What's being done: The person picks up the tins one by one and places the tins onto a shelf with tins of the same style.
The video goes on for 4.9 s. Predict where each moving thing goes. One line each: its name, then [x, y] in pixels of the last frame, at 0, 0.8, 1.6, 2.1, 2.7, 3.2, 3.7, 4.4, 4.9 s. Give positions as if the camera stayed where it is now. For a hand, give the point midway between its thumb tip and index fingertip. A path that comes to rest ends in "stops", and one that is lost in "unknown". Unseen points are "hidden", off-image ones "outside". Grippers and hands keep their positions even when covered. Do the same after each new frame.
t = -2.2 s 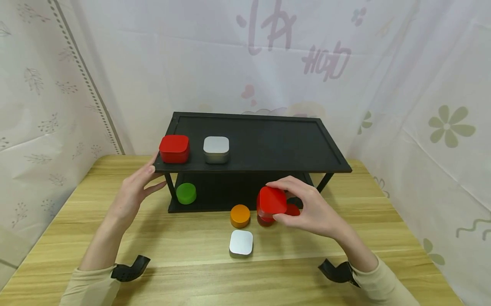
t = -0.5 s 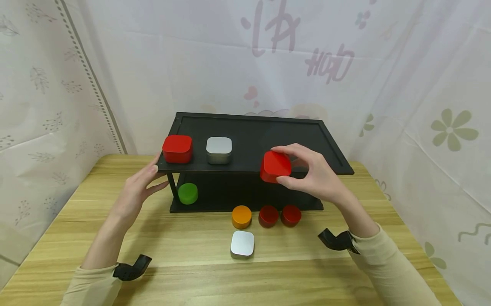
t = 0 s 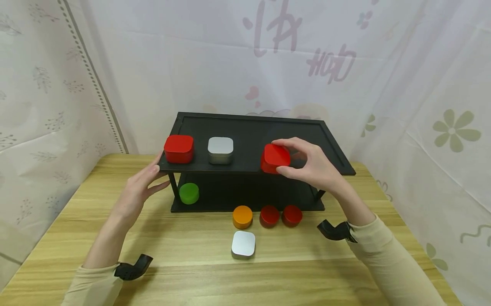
red square tin: [275, 159] [271, 152] [269, 149] [267, 147] [265, 149] stops
right hand: [270, 157] [265, 150] [261, 146] [260, 145] [258, 147] [257, 148] [257, 149] [258, 148] [264, 148]

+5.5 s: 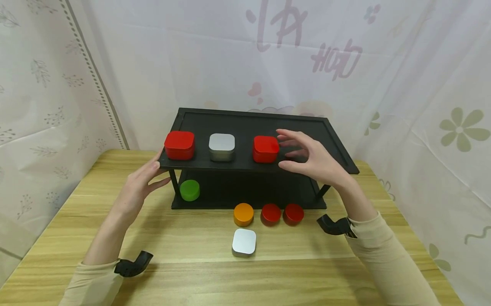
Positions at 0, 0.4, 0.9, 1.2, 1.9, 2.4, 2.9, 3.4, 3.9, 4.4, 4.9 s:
right hand: [273, 148] [277, 153] [281, 166] [284, 173] [281, 191] [277, 197] [269, 203] [260, 212] [251, 220] [247, 225] [243, 229]

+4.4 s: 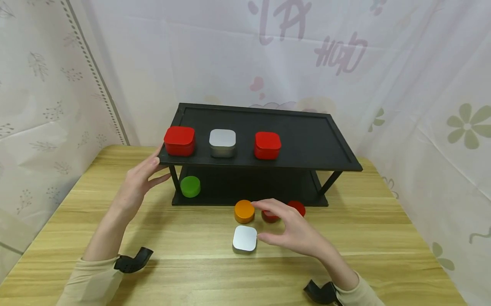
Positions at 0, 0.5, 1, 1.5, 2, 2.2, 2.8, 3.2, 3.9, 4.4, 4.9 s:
right hand: [247, 223] [244, 227] [241, 232] [240, 234] [238, 239] [237, 240] [237, 242] [237, 242] [238, 240] [241, 237] [243, 235]

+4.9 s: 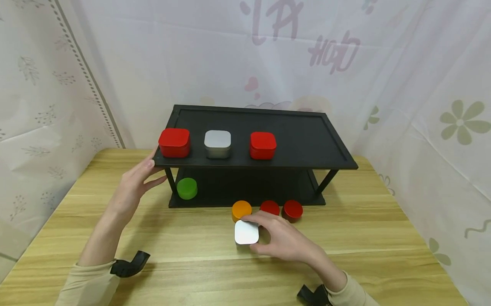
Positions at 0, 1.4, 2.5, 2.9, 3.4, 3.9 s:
silver square tin: [246, 234] [258, 221] [263, 213] [269, 207] [273, 201] [285, 188]
right hand: [240, 236] [251, 224] [257, 216] [261, 210] [268, 203] [279, 191]

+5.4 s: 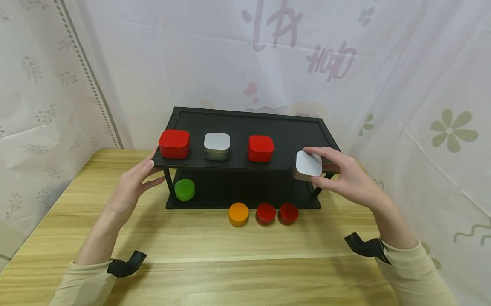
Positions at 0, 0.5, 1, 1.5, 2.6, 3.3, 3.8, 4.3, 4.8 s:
silver square tin: [308, 166] [310, 159] [310, 154] [309, 150] stops
right hand: [303, 167] [305, 159] [306, 153] [304, 150] [304, 150] [303, 151] [303, 150] [304, 148] [308, 146]

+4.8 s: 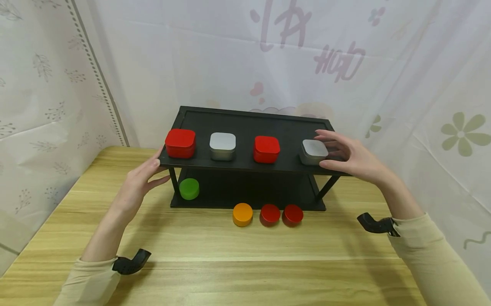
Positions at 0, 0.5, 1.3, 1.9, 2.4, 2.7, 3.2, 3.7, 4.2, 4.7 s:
right hand: [314, 148] [320, 149] [329, 159] [316, 178] [307, 184] [295, 190] [276, 197] [260, 200] [248, 203] [242, 207]

